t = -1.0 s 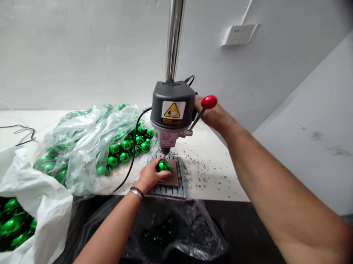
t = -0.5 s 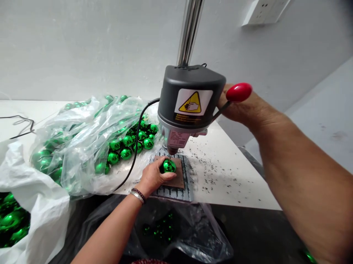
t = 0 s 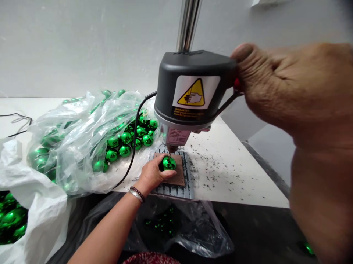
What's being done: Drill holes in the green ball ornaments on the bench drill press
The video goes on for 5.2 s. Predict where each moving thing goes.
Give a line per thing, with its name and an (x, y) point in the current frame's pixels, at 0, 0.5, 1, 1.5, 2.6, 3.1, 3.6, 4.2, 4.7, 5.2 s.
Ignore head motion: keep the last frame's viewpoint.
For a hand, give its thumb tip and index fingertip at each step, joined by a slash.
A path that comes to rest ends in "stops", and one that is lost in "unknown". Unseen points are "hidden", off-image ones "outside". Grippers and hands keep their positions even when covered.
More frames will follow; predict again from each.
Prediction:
shiny green ball ornament: (168, 164) (167, 166) (168, 167) (167, 168) (157, 203) (157, 215) hidden hidden hidden hidden
shiny green ball ornament: (147, 140) (147, 140) (147, 140) (147, 140) (147, 140) (151, 138) (159, 164) (163, 164) (165, 162) (162, 160)
drill press feed lever with red knob: (234, 104) (235, 120) (232, 142) (228, 149) (231, 117) (234, 115) (238, 120) (243, 123) (244, 125) (244, 126)
left hand: (174, 172)/(169, 158) (174, 172)/(169, 158) (174, 171)/(169, 157) (173, 172)/(168, 157) (156, 178)/(156, 160) (155, 145)/(148, 135) (162, 173)/(158, 154) (165, 172)/(166, 158) (169, 172)/(168, 157) (164, 164)/(161, 153)

